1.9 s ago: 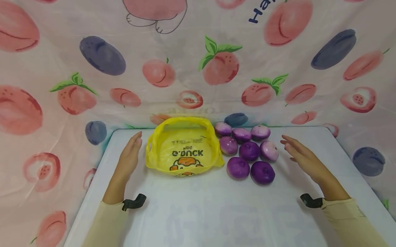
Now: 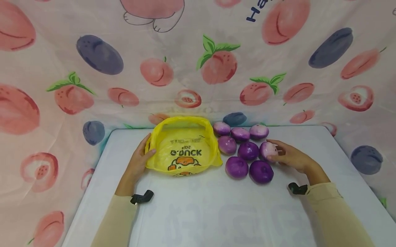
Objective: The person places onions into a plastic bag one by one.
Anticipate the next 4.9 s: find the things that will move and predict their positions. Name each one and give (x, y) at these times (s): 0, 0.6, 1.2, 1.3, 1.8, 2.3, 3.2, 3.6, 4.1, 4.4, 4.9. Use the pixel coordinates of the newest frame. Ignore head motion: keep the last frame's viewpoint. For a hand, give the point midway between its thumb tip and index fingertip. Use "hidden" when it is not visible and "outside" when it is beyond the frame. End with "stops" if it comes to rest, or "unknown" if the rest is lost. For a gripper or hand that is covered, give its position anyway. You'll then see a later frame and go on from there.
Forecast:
pale purple onion: (268, 152) (272, 150) (266, 144) (263, 144) (253, 142) (233, 137) (195, 134) (188, 132) (179, 134) (176, 134) (168, 135)
right hand: (268, 149) (271, 146) (266, 141) (263, 140) (252, 139) (233, 134) (195, 131) (186, 129) (178, 130) (174, 130) (161, 127)

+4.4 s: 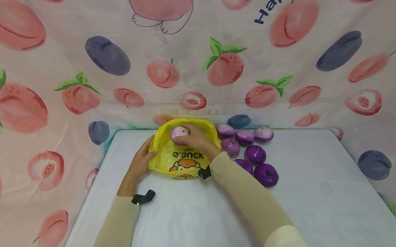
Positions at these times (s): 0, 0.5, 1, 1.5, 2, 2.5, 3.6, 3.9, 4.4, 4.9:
pale purple onion: (180, 135) (172, 136) stops
right hand: (179, 131) (165, 128) (166, 130) (166, 132) (169, 133) (181, 135) (236, 120) (250, 118) (264, 120) (267, 126)

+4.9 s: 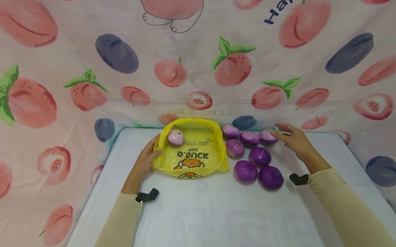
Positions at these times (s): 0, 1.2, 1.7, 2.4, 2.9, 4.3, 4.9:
pale purple onion: (268, 137) (269, 136) (270, 136) (275, 132) (266, 129) (229, 133) (212, 135)
right hand: (273, 128) (272, 131) (271, 134) (277, 130) (269, 127) (231, 132) (214, 133)

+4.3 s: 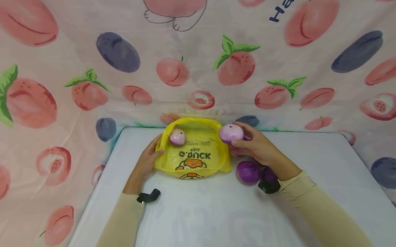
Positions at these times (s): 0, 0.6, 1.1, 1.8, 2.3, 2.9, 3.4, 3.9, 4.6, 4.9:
pale purple onion: (231, 134) (214, 135) (201, 139) (189, 145) (181, 148) (179, 150) (180, 149) (178, 148) stops
right hand: (233, 132) (216, 133) (202, 137) (188, 144) (180, 146) (177, 147) (180, 147) stops

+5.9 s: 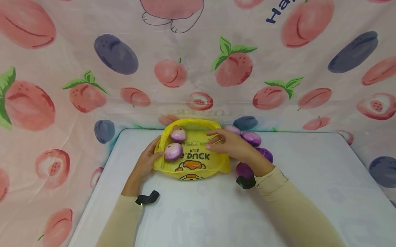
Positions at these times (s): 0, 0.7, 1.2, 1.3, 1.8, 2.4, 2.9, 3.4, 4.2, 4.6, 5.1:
dark purple onion: (265, 155) (265, 155) (265, 155) (265, 155) (265, 155) (261, 157) (261, 157) (263, 156) (261, 148) (240, 148) (216, 146)
right hand: (206, 141) (244, 134) (261, 139) (262, 140) (264, 149) (263, 154) (263, 153) (265, 152) (263, 144) (242, 142) (218, 142)

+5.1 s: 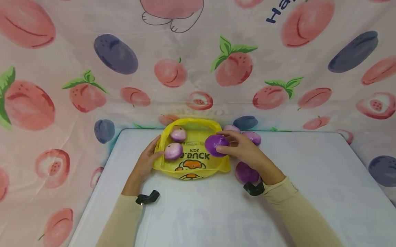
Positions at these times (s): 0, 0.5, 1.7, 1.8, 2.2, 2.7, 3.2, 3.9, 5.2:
dark purple onion: (217, 145) (204, 147) (183, 157) (183, 158) (182, 161) (181, 162) (179, 163) stops
right hand: (218, 141) (204, 142) (184, 153) (183, 154) (182, 157) (181, 159) (179, 161) (177, 160) (196, 145)

